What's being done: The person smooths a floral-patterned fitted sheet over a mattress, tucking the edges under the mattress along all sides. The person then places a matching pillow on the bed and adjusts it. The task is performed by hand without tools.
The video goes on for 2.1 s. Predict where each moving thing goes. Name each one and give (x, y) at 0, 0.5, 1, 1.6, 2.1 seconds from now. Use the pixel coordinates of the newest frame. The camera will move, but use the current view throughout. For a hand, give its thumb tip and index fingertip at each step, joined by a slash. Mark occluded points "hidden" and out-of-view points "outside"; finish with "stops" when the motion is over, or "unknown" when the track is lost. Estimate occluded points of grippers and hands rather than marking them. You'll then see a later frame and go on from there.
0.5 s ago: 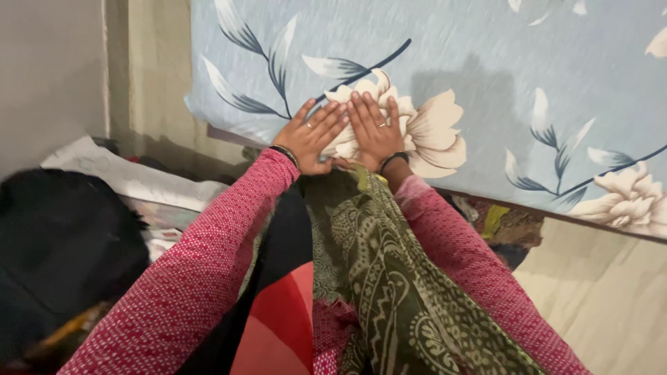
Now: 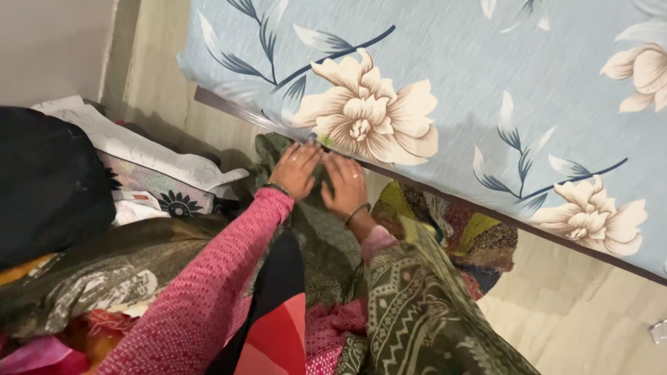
light blue floral bedsheet: (427, 89) (422, 101) (426, 107) (415, 105) (415, 105)
left hand: (312, 177)/(320, 147) (324, 165)/(330, 131) (327, 171)/(327, 139) (334, 192)/(329, 164) (108, 288)/(76, 282)
right hand: (325, 182)/(329, 153) (324, 173)/(338, 141) (368, 191)/(380, 161) (339, 150)/(326, 149) (111, 307)/(97, 255)

